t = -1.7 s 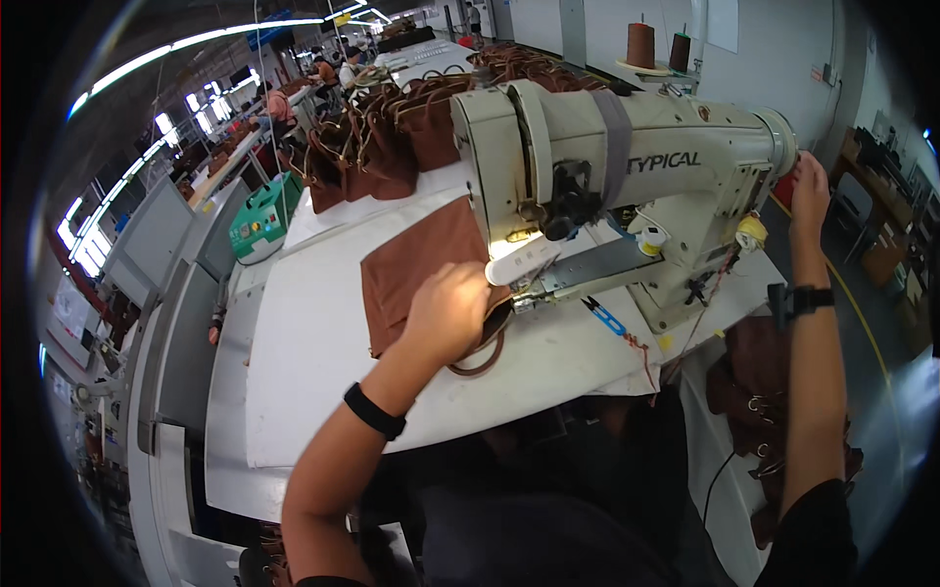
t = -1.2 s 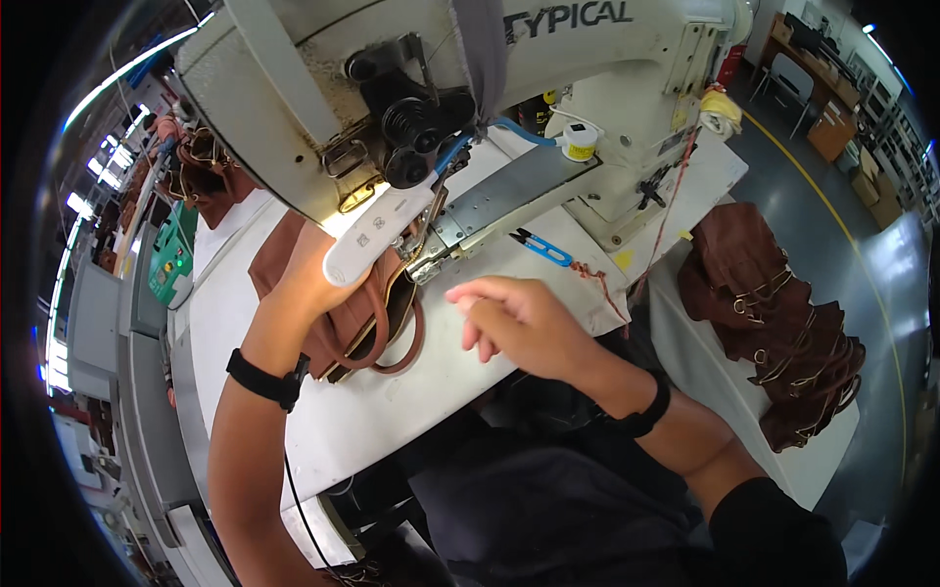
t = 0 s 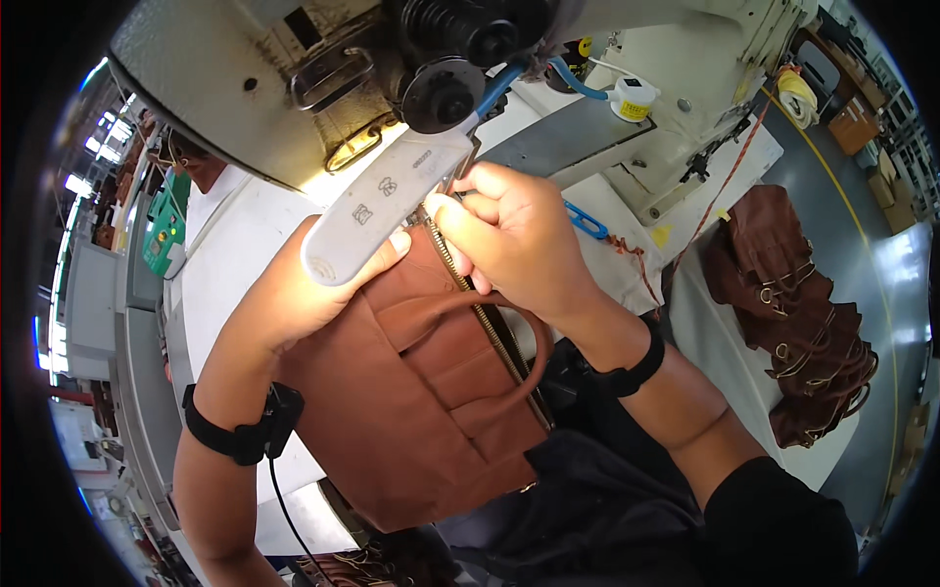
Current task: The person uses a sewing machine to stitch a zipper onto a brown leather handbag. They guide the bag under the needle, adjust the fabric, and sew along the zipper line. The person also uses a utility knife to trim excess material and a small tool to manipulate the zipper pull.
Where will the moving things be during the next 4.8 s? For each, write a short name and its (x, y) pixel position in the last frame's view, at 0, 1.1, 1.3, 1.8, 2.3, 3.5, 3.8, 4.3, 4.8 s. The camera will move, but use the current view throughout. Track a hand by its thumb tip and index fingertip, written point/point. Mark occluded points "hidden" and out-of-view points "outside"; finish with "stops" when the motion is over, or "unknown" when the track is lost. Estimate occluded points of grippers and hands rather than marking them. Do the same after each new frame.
brown leather handbag: (411, 389) (473, 415) stops
left hand: (399, 241)/(401, 242) (286, 459)/(284, 407) (590, 508)/(601, 465) (633, 492)/(636, 461) (608, 523)/(602, 499) outside outside outside outside
right hand: (432, 200)/(429, 206) (624, 366)/(617, 354) (604, 390)/(599, 384) (596, 391)/(592, 386) (602, 394)/(598, 386) (628, 398)/(623, 388) (625, 403)/(622, 394) (624, 401)/(621, 394) (635, 395)/(631, 387)

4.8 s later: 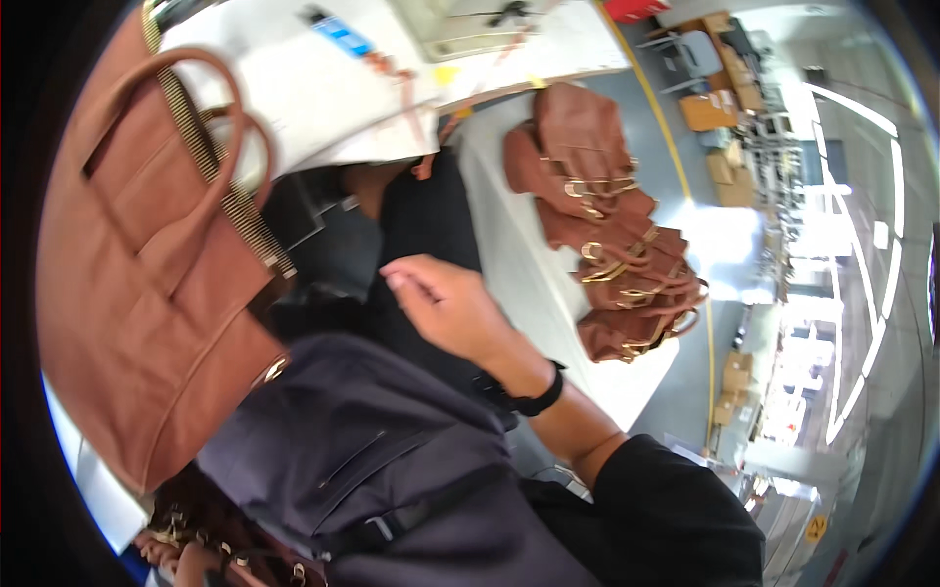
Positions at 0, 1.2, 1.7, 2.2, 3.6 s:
right hand: (395, 281)/(391, 270) (392, 280)/(384, 271) (399, 292)/(394, 280) (401, 280)/(395, 268) (140, 122)/(139, 106)

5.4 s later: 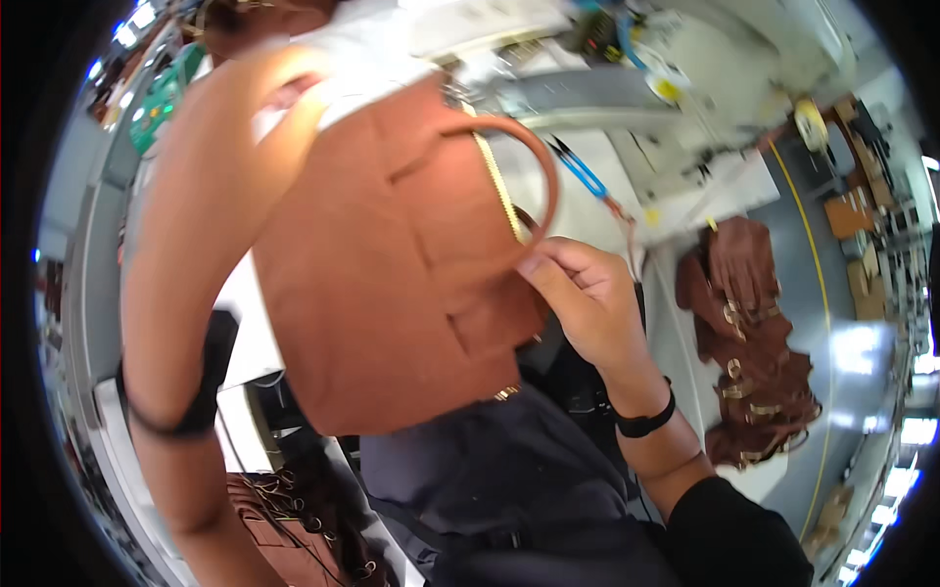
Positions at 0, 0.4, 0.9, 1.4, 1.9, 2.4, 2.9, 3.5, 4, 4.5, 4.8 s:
brown leather handbag: (404, 271) (385, 262) (365, 240) (367, 236) (365, 236) (325, 234) (387, 259) (387, 230) (386, 214) (364, 196) (359, 179)
left hand: (316, 100)/(315, 77) (509, 381)/(510, 352) (469, 342)/(489, 339) (474, 342)/(490, 337) (475, 345)/(492, 338) (512, 287)/(556, 227) (398, 319)/(385, 265) (532, 378)/(477, 263) (523, 332)/(468, 220) (505, 280)/(460, 177) (491, 254)/(456, 149)
right hand: (525, 252)/(514, 260) (524, 306)/(525, 336) (509, 309)/(499, 344) (509, 308)/(509, 345) (500, 313)/(489, 340) (507, 315)/(506, 343) (500, 326)/(511, 370) (513, 347)/(520, 383) (504, 300)/(515, 340) (493, 252)/(501, 296) (479, 215)/(493, 261)

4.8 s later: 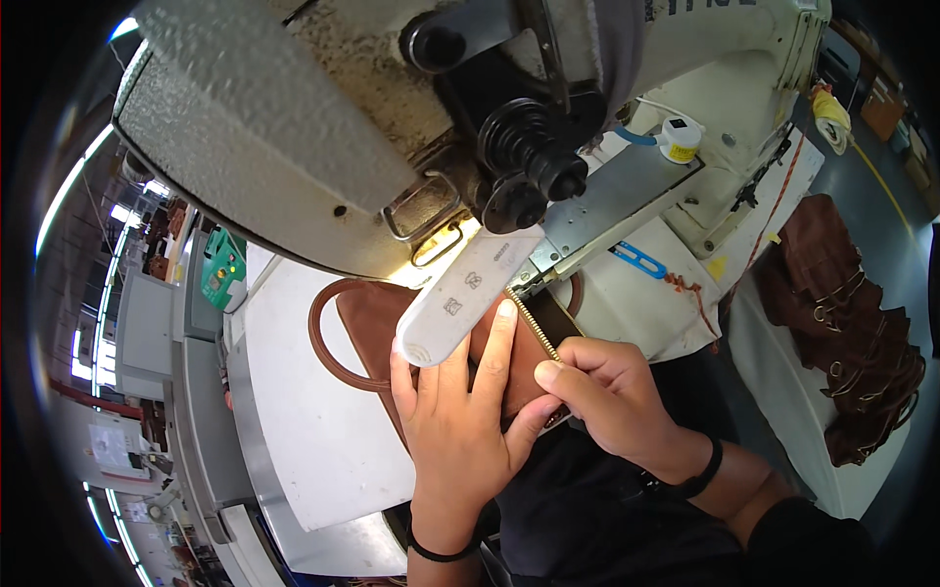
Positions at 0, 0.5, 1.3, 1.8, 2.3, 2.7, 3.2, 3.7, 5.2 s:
brown leather handbag: (433, 338) (390, 330) (388, 309) (380, 331) (379, 331) (378, 327) (381, 355) (375, 360) (427, 289)
left hand: (564, 397)/(504, 313) (524, 346)/(483, 305) (485, 330)/(478, 302) (480, 328)/(486, 311) (478, 325)/(481, 304) (470, 310)/(473, 288) (474, 303)/(473, 288) (469, 306)/(474, 290) (468, 316)/(468, 289)
right hand: (543, 372)/(567, 404) (514, 316)/(527, 351) (502, 284)/(493, 310) (507, 294)/(504, 323) (514, 301)/(499, 323) (514, 285)/(500, 311) (506, 257)/(508, 278) (504, 261)/(500, 266) (496, 358)/(494, 313)

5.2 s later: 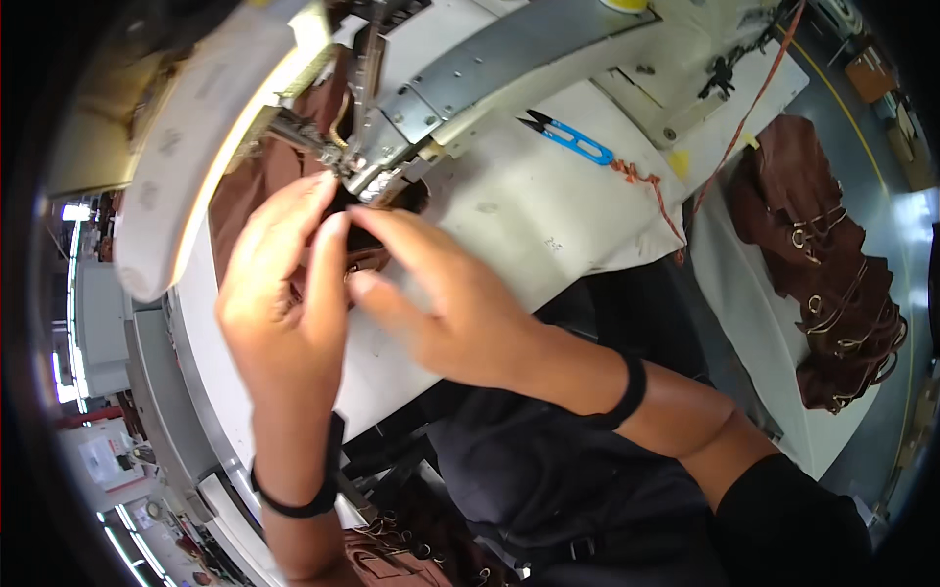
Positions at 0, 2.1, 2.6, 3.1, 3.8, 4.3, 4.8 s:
brown leather handbag: (272, 198) (415, 368) (410, 361) (411, 352) (390, 342) stops
left hand: (329, 225)/(324, 189) (337, 187)/(363, 185) (340, 185)/(352, 163) (334, 182)/(344, 150) (375, 210)/(353, 137) (374, 206)/(358, 167) (365, 201)/(352, 160)
right hand: (369, 277)/(366, 217) (381, 207)/(403, 212) (394, 202)/(411, 199) (401, 163)/(409, 154) (399, 155)/(372, 120) (402, 146)/(390, 121) (403, 143)/(387, 123)

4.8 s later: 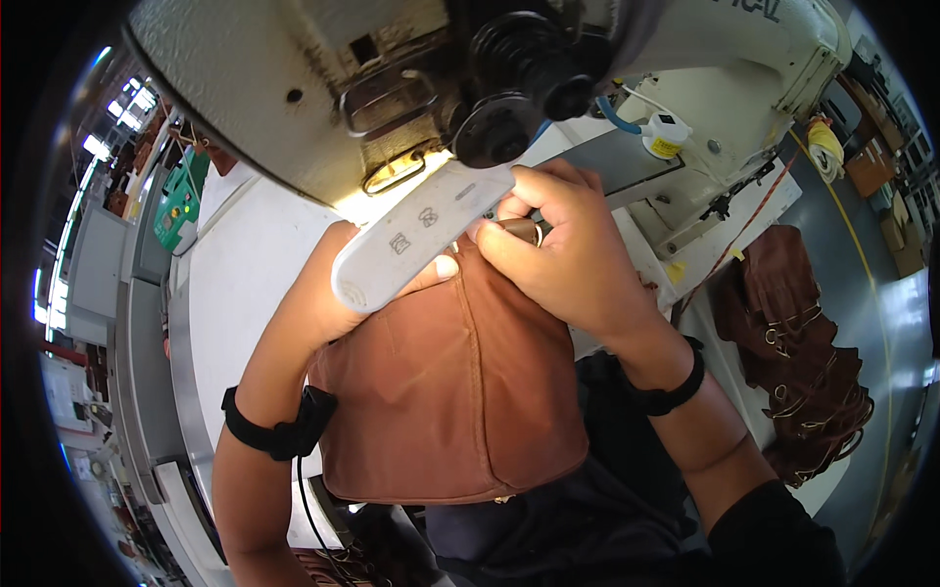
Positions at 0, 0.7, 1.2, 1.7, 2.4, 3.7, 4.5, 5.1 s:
brown leather handbag: (448, 379) (452, 378) (384, 305) (349, 326) (349, 320) (347, 320) (354, 320) (348, 315)
left hand: (453, 268)/(439, 228) (444, 271)/(430, 215) (430, 385)/(409, 279) (425, 327)/(419, 269) (453, 340)/(435, 269) (455, 310)/(423, 263) (436, 285)/(429, 286) (421, 256)/(416, 259)
right hand: (490, 231)/(482, 212) (481, 243)/(481, 232) (468, 313)/(457, 310) (457, 286)/(466, 332) (478, 306)/(452, 285) (479, 310)/(468, 301) (476, 309)/(470, 310) (462, 271)/(463, 294)

